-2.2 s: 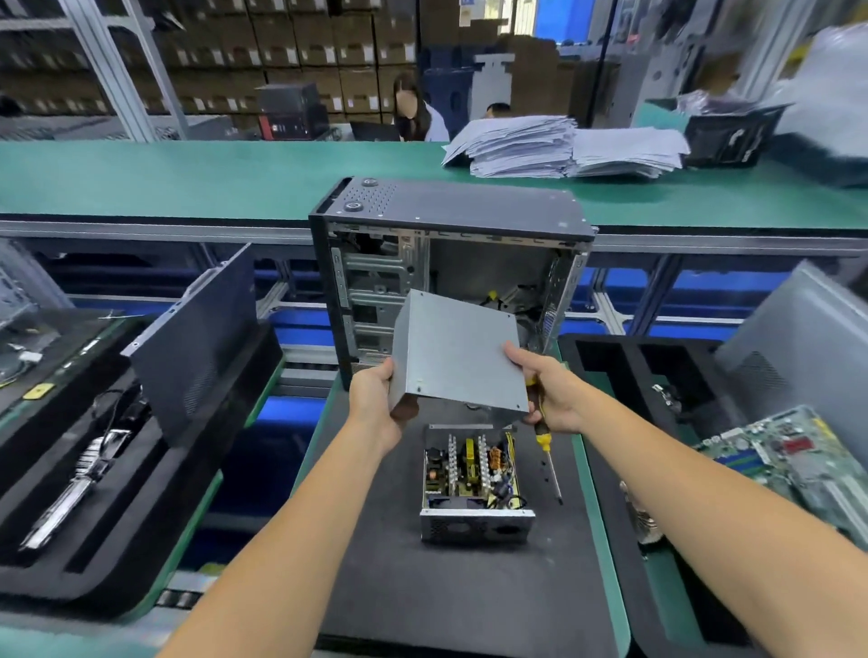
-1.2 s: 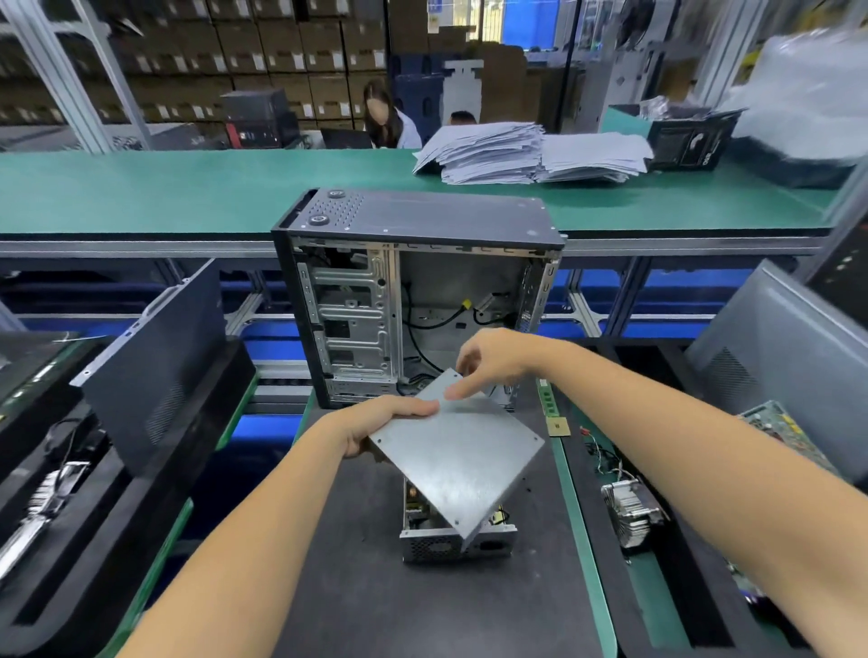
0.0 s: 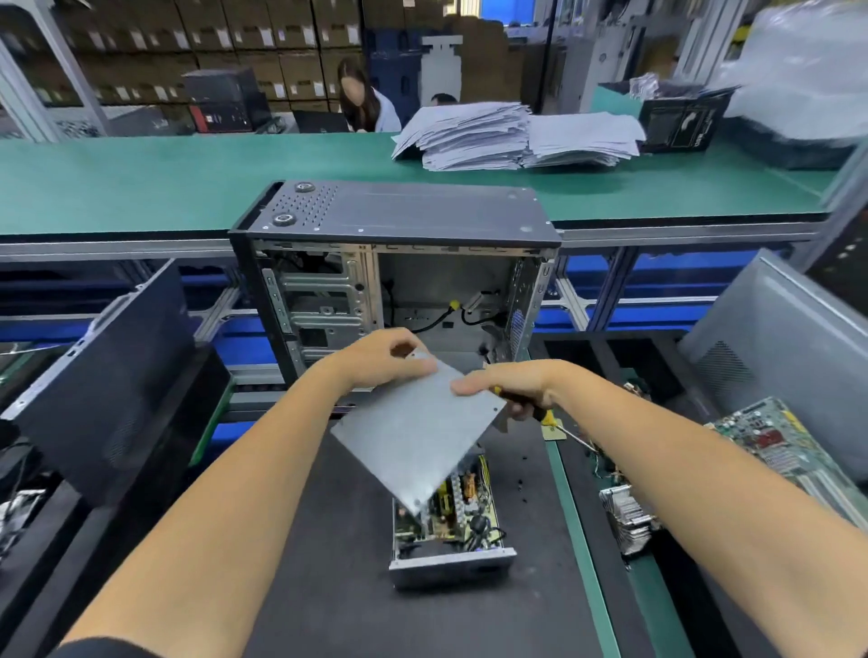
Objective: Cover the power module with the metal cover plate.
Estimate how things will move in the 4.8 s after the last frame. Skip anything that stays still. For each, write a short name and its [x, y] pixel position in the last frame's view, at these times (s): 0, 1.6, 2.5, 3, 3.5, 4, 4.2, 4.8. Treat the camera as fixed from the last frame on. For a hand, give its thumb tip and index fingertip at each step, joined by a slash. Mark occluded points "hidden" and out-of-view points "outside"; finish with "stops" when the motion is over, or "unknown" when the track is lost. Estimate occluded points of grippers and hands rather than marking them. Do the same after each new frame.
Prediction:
grey metal cover plate: [419, 427] [434, 447] [437, 456] [443, 486] [448, 493] stops
yellow and black screwdriver: [548, 418] [521, 503] [535, 585] stops
left hand: [437, 359]/[428, 352] [412, 420]/[416, 430] [412, 429]/[412, 439] [404, 445]/[397, 453] [416, 458]/[415, 479] [411, 455]/[408, 477] [414, 454]/[422, 485] [418, 459]/[422, 486]
right hand: [449, 387]/[476, 411] [492, 443]/[492, 446] [466, 444]/[473, 458] [473, 470]/[473, 478] [476, 477]/[485, 493] [473, 474]/[475, 487] stops

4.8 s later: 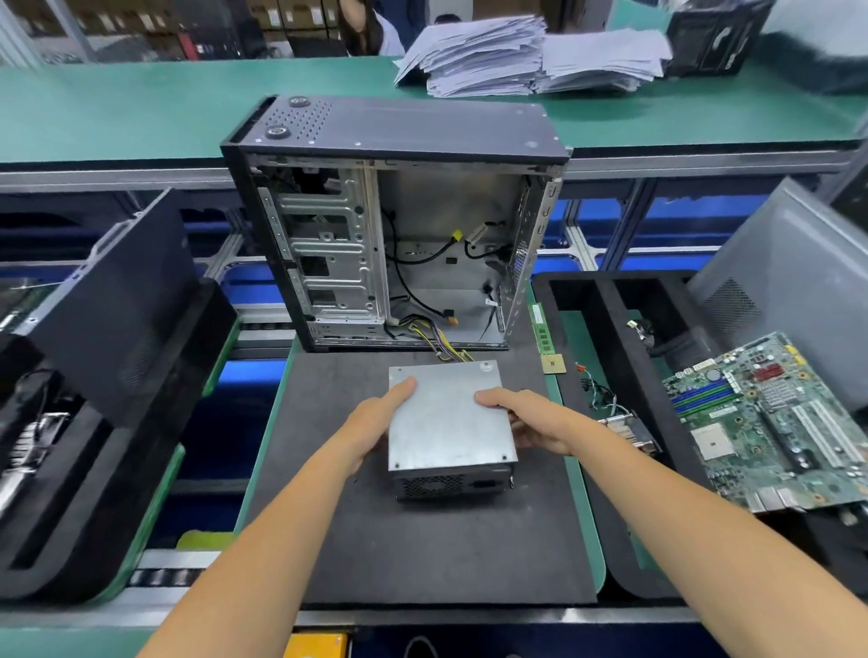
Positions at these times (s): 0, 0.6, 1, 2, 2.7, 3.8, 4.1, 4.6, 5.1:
grey metal cover plate: [450, 415] [443, 420] [415, 422] [418, 429] [417, 434] [411, 437] stops
left hand: [418, 380]/[423, 409] [414, 388]/[419, 409] [389, 389]/[394, 408] [391, 386]/[387, 407] [387, 371]/[387, 407] [379, 370]/[361, 390] [379, 369]/[367, 395] [381, 380]/[386, 408] [382, 379]/[393, 409]
right hand: [476, 397]/[475, 414] [470, 397]/[472, 414] [443, 402]/[451, 415] [441, 410]/[450, 418] [448, 367]/[471, 388] [453, 381]/[449, 409] [447, 384]/[442, 414] [443, 396]/[443, 416] [441, 393]/[443, 411]

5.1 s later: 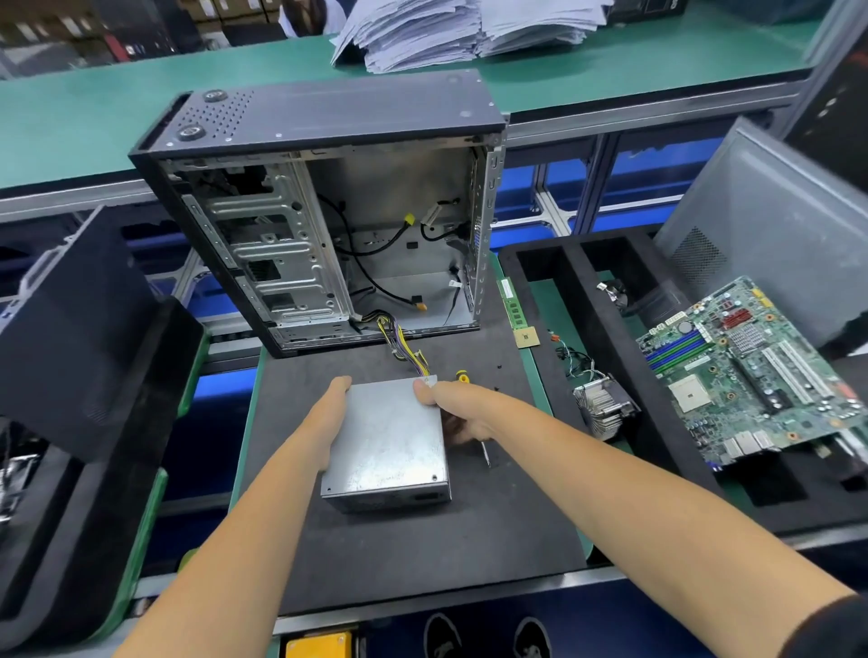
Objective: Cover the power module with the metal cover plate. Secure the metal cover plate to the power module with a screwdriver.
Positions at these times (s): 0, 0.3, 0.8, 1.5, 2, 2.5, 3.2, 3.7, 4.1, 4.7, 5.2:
grey metal cover plate: [387, 437] [386, 439] [384, 439] [390, 441] [375, 421] [367, 407] [364, 408] [362, 408] [365, 406] [367, 395] [361, 403]
power supply module: [391, 499] [391, 499] [391, 499] [392, 506] [378, 481] [376, 458] [376, 462] [370, 464] [375, 460] [378, 478] [378, 478]
left hand: [350, 377]/[367, 406] [352, 387]/[356, 408] [372, 415]/[337, 389] [379, 503]/[395, 391] [346, 466]/[372, 367] [317, 390]/[294, 401] [304, 422]/[312, 424] [306, 411]/[298, 423] [312, 397]/[306, 397] [315, 388]/[307, 394] [308, 398]/[317, 407]
right hand: [412, 384]/[418, 401] [416, 391]/[418, 402] [407, 395]/[435, 390] [429, 494]/[391, 376] [396, 424]/[417, 379] [447, 392]/[447, 397] [395, 379]/[409, 379] [401, 373]/[403, 375] [418, 378]/[415, 376] [422, 370]/[420, 369] [409, 373]/[412, 379]

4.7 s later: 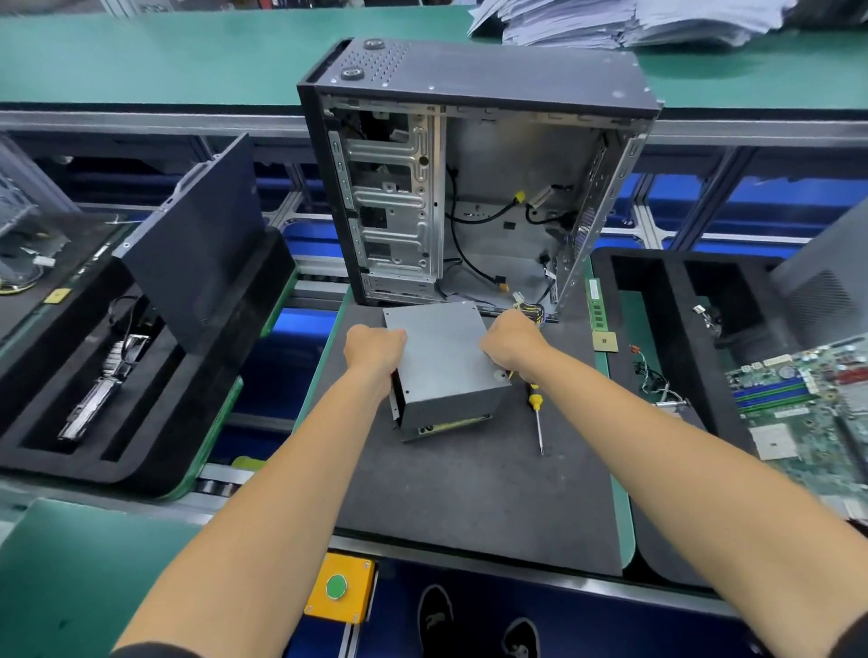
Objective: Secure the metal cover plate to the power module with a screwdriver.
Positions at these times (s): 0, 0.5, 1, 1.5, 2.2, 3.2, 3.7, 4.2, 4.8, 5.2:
grey metal cover plate: [443, 353] [436, 359] [433, 361] [429, 357] [419, 353] [424, 355] [425, 359] [431, 364] [436, 368] [438, 369]
left hand: [397, 335]/[390, 338] [389, 342]/[395, 353] [387, 341]/[385, 363] [379, 343]/[375, 360] [366, 345]/[362, 361] [364, 340]/[377, 360] [383, 347]/[385, 379] [394, 355]/[386, 384] [405, 399]/[394, 411] [398, 317]/[383, 344]
right hand: [500, 343]/[502, 340] [487, 343]/[491, 348] [488, 362]/[484, 354] [483, 347]/[484, 350] [469, 335]/[470, 344] [460, 329]/[475, 346] [463, 331]/[478, 348] [463, 333]/[483, 343] [473, 322]/[477, 335] [487, 319]/[501, 332]

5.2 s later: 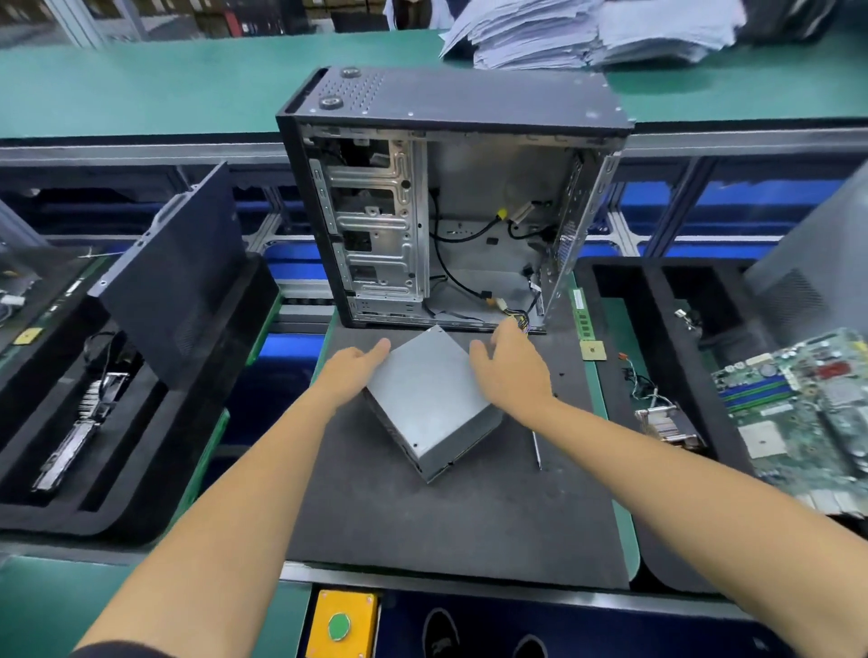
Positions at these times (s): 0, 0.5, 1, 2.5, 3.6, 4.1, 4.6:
left hand: [389, 341]/[375, 368] [401, 345]/[398, 370] [398, 394]/[391, 435] [403, 392]/[406, 404] [393, 364]/[412, 384] stops
right hand: [477, 338]/[493, 349] [487, 355]/[484, 407] [469, 334]/[466, 364] [460, 358]/[466, 380] [467, 363]/[483, 392] [468, 370]/[473, 404] [466, 363]/[468, 396]

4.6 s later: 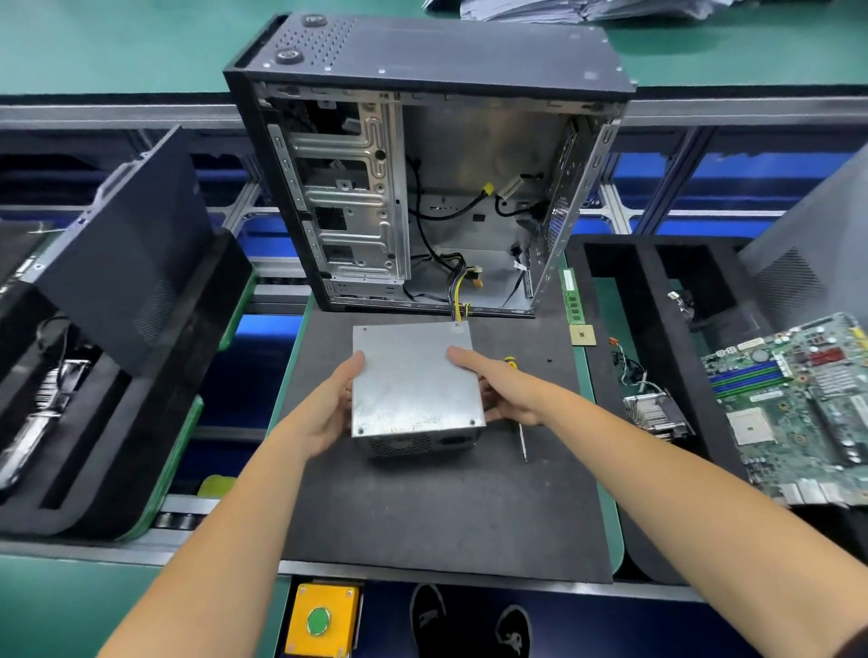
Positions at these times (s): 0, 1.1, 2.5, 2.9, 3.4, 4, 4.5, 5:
left hand: [368, 356]/[390, 377] [371, 361]/[374, 387] [372, 367]/[369, 394] [390, 370]/[389, 394] [391, 356]/[396, 376] [390, 361]/[393, 370] [393, 341]/[398, 357] [394, 339]/[391, 364]
right hand: [448, 354]/[451, 387] [446, 355]/[451, 382] [445, 356]/[459, 375] [442, 352]/[456, 377] [449, 344]/[464, 364] [446, 348]/[460, 366] stops

